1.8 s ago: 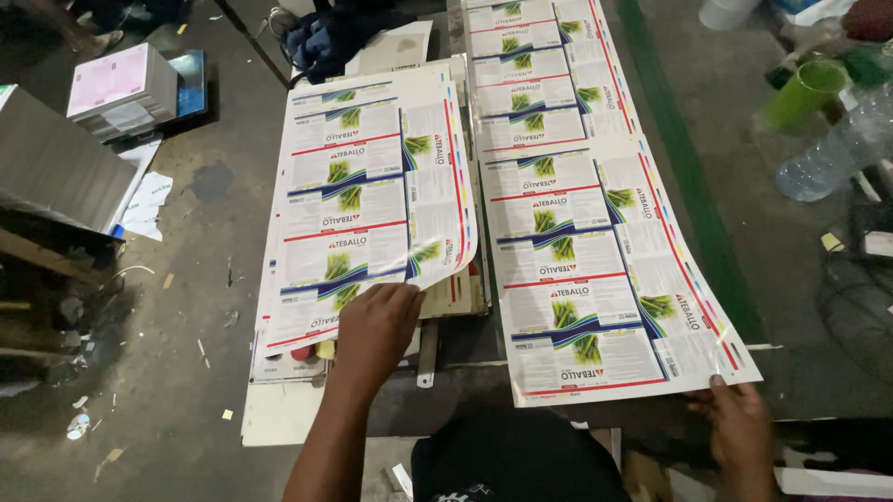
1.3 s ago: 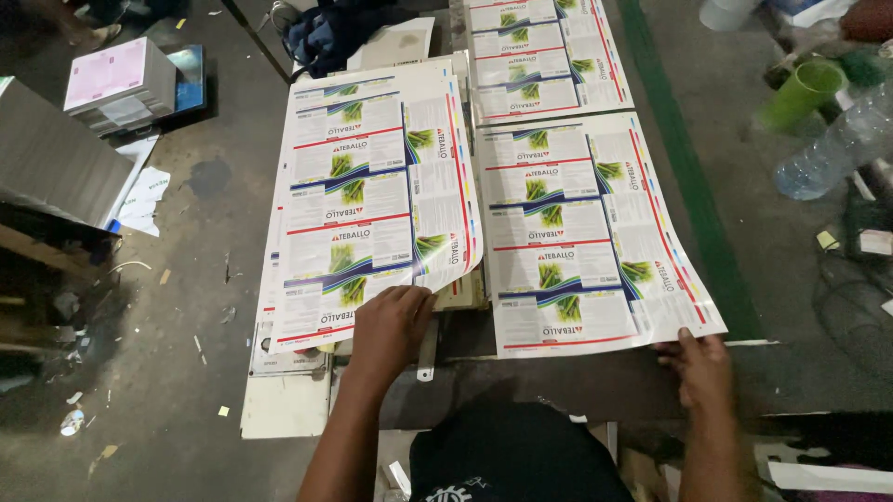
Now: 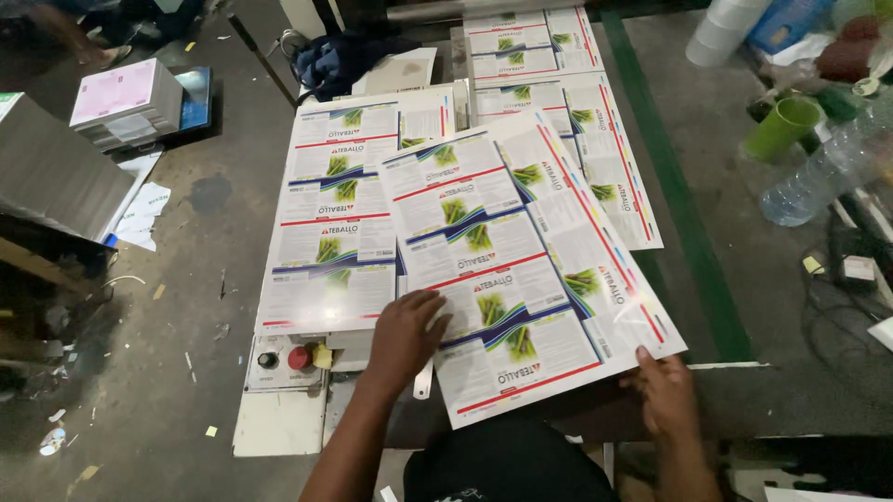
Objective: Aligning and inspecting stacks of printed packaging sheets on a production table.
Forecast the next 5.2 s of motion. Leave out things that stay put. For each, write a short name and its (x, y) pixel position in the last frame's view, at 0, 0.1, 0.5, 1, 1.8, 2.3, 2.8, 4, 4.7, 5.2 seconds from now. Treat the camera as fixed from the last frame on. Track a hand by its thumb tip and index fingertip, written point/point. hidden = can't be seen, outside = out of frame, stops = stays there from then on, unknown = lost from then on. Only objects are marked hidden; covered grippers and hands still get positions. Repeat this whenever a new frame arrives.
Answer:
printed packaging sheet: (519, 262) (540, 258) (589, 276) (605, 267) (586, 239) (555, 79) stops
printed packaging sheet: (349, 209) (349, 209) (349, 209) (372, 211) (380, 225) (405, 245) (463, 268) (603, 272) (589, 250) (570, 86)
printed packaging sheet: hidden hidden hidden hidden hidden (359, 115) (359, 115) (367, 205) (383, 226) (396, 235)
left hand: (446, 319)/(442, 300) (433, 315)/(424, 289) (426, 327)/(412, 300) (409, 288)/(405, 286) (430, 316)/(427, 312) (472, 340)/(467, 336) (523, 377)/(521, 359) (402, 281)/(398, 279) (436, 317)/(431, 314) (450, 332)/(447, 328)
right hand: (640, 350)/(637, 344) (657, 353)/(655, 343) (700, 378)/(700, 366) (707, 390)/(708, 378) (670, 338)/(668, 331) (599, 359)/(593, 346) (556, 361)/(545, 357) (698, 384)/(697, 373) (673, 360)/(672, 356) (649, 352)/(648, 338)

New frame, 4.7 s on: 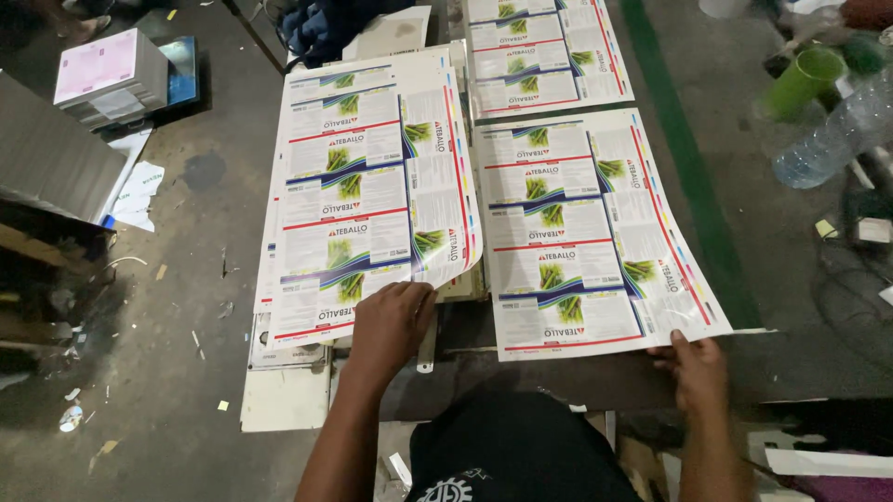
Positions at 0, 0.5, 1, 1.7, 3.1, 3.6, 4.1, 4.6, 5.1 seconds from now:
printed packaging sheet: (589, 230) (568, 44) (568, 44) (568, 44) (568, 44) (568, 44) (568, 44) (568, 44) hidden
printed packaging sheet: (371, 206) (383, 217) (445, 243) (569, 235) (597, 216) (574, 52) stops
printed packaging sheet: hidden (356, 79) (356, 79) (356, 79) (383, 207) (397, 211) (452, 240) (550, 234) (614, 251)
printed packaging sheet: hidden hidden hidden hidden hidden (356, 171) (356, 171) (356, 171) (384, 177)
left hand: (433, 297)/(427, 295) (447, 313)/(443, 308) (546, 361)/(542, 333) (433, 300)/(408, 258) (443, 292)/(436, 291) (468, 309)/(464, 303) (545, 355)/(538, 335) (430, 291)/(424, 270) (421, 292)/(414, 286)
right hand: (675, 333)/(674, 329) (651, 325)/(651, 311) (553, 342)/(543, 325) (674, 334)/(676, 326) (674, 324)/(675, 315) (641, 334)/(640, 319) (554, 336)/(546, 348) (668, 326)/(664, 316) (714, 353)/(712, 343)

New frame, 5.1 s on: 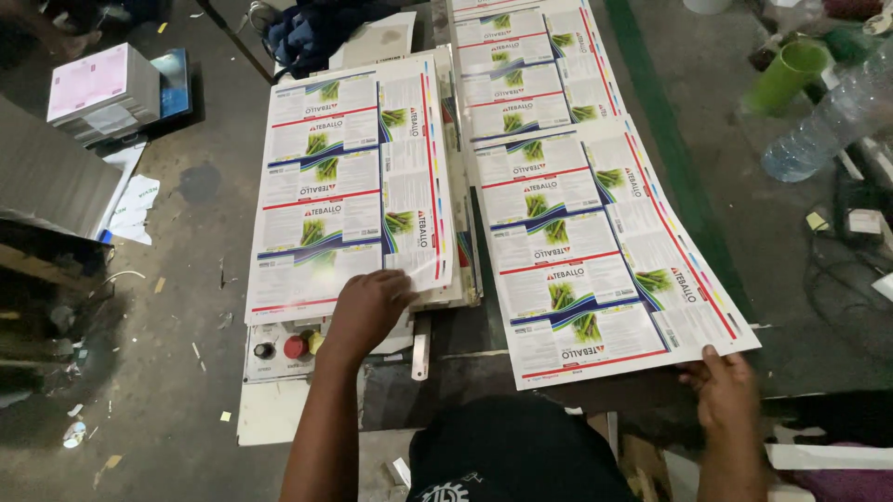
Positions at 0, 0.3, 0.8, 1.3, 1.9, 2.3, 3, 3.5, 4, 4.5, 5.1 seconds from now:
printed packaging sheet: (597, 251) (605, 251) (584, 236) (532, 2) stops
printed packaging sheet: (352, 188) (359, 181) (363, 208) (347, 210) (427, 255) (490, 260) (587, 257) (585, 257) (577, 228) (545, 75) (545, 75)
printed packaging sheet: hidden hidden hidden hidden (300, 197) (300, 197) (317, 204) (341, 212) (362, 207) (364, 214) (431, 252)
left hand: (412, 297)/(406, 291) (385, 262)/(381, 260) (422, 292)/(414, 295) (420, 297)/(415, 297) (535, 358)/(527, 336) (444, 300)/(441, 288) (396, 276)/(396, 275) (417, 286)/(411, 286) (422, 287)/(418, 287) (418, 298)/(414, 293) (517, 361)/(519, 338)
right hand: (707, 347)/(705, 337) (710, 353)/(709, 344) (685, 343)/(682, 337) (669, 312)/(672, 301) (555, 333)/(542, 332) (637, 322)/(632, 314) (697, 349)/(693, 340) (699, 355)/(697, 345) (673, 337)/(671, 332) (643, 320)/(642, 306) (521, 331)/(507, 328)

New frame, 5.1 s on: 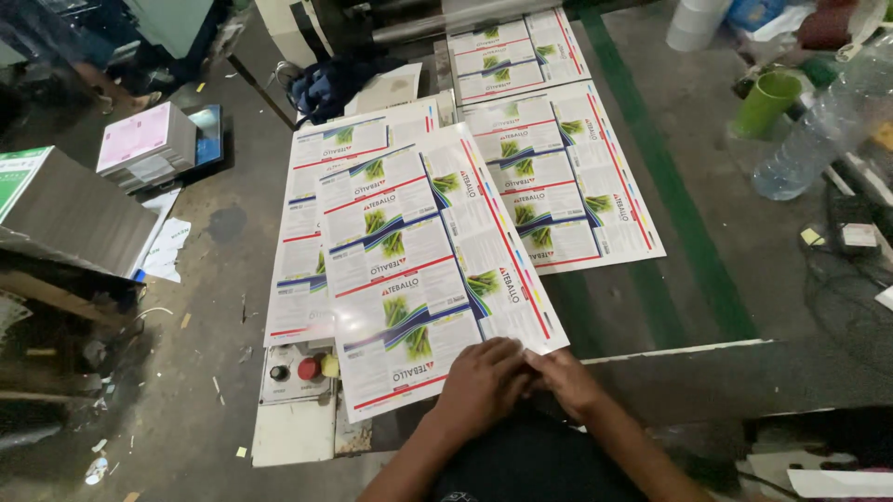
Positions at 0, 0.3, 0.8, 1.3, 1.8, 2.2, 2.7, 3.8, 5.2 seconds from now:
printed packaging sheet: (430, 268) (452, 266) (571, 273) (597, 277) (581, 267) (572, 234) (500, 114) stops
printed packaging sheet: (307, 223) (307, 223) (307, 223) (352, 217) (369, 244) (366, 246) (427, 283) (591, 278) (558, 231)
printed packaging sheet: hidden hidden hidden hidden hidden hidden (300, 222) (300, 222) (367, 243)
left hand: (523, 380)/(524, 356) (483, 360)/(478, 341) (440, 349)/(411, 301) (383, 288)/(379, 289) (414, 310)/(411, 308) (409, 314)/(405, 312) (532, 362)/(522, 357) (425, 326)/(414, 303) (426, 319)/(420, 320)
right hand: (529, 353)/(515, 351) (572, 333)/(565, 325) (693, 355)/(690, 347) (714, 379)/(711, 369) (691, 366)/(687, 360) (673, 326)/(665, 324) (555, 359)/(548, 354) (714, 364)/(715, 354) (670, 315)/(668, 311)

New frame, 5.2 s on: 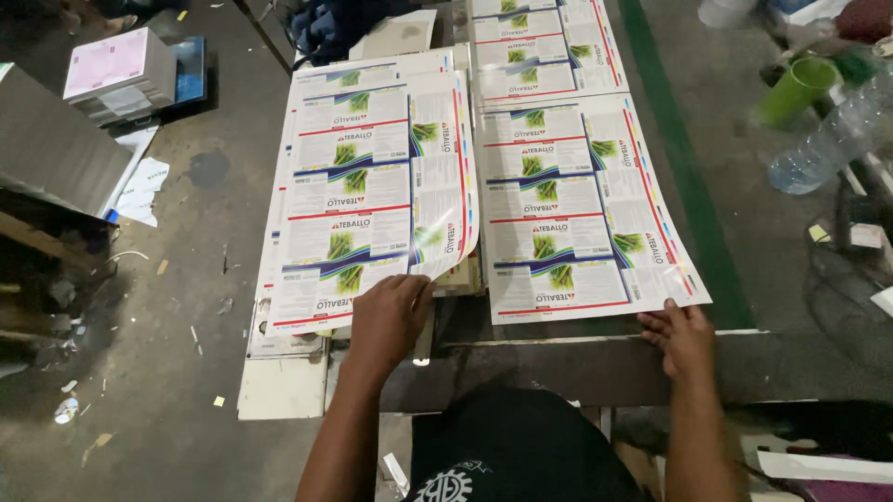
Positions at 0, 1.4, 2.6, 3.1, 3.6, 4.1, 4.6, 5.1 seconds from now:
printed packaging sheet: (579, 206) (577, 62) (577, 62) (577, 62) (577, 62) (577, 62) (577, 62) hidden
printed packaging sheet: (377, 202) (548, 251) (606, 241) (581, 51) stops
printed packaging sheet: hidden (353, 175) (386, 202) (388, 205) (452, 248) (512, 251) (592, 256) (611, 256)
left hand: (430, 288)/(424, 288) (430, 290)/(421, 266) (432, 279)/(426, 280) (430, 290)/(425, 288) (540, 349)/(533, 340) (488, 319)/(483, 301) (432, 294)/(420, 261) (405, 257)/(401, 254)
right hand: (669, 301)/(666, 296) (676, 328)/(673, 317) (700, 348)/(701, 339) (679, 313)/(685, 302) (567, 346)/(550, 337) (628, 330)/(622, 320) (695, 346)/(692, 335) (710, 363)/(708, 352)

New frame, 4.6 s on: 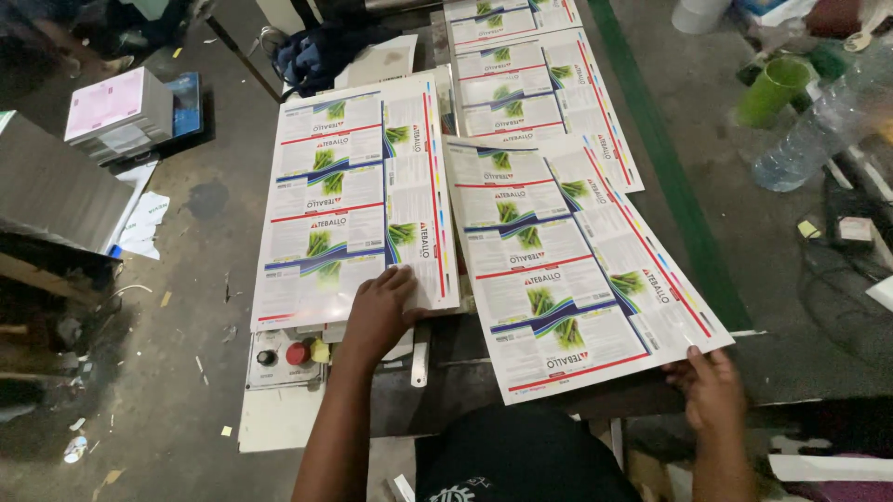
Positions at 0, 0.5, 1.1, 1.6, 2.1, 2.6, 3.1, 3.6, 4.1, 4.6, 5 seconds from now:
printed packaging sheet: (569, 265) (586, 264) (570, 244) (519, 81) stops
printed packaging sheet: (356, 198) (353, 201) (359, 216) (362, 221) (427, 260) (478, 270) (572, 266) (586, 263) (568, 245) (568, 191) (568, 191)
printed packaging sheet: hidden hidden hidden (314, 205) (314, 205) (314, 205) (314, 205) (349, 206) (368, 225) (372, 229) (433, 262)
left hand: (425, 312)/(412, 280) (394, 277)/(391, 274) (418, 297)/(413, 294) (423, 301)/(419, 299) (531, 360)/(523, 351) (454, 319)/(452, 298) (416, 312)/(402, 296) (388, 273)/(385, 274) (422, 298)/(416, 299) (427, 311)/(422, 308) (531, 351)/(528, 342)
right hand: (691, 348)/(688, 336) (708, 363)/(706, 353) (689, 354)/(685, 344) (663, 310)/(661, 303) (561, 356)/(546, 354) (630, 336)/(622, 328) (711, 351)/(706, 343) (723, 366)/(720, 357) (694, 349)/(691, 340) (672, 330)/(672, 318) (562, 351)/(546, 340)

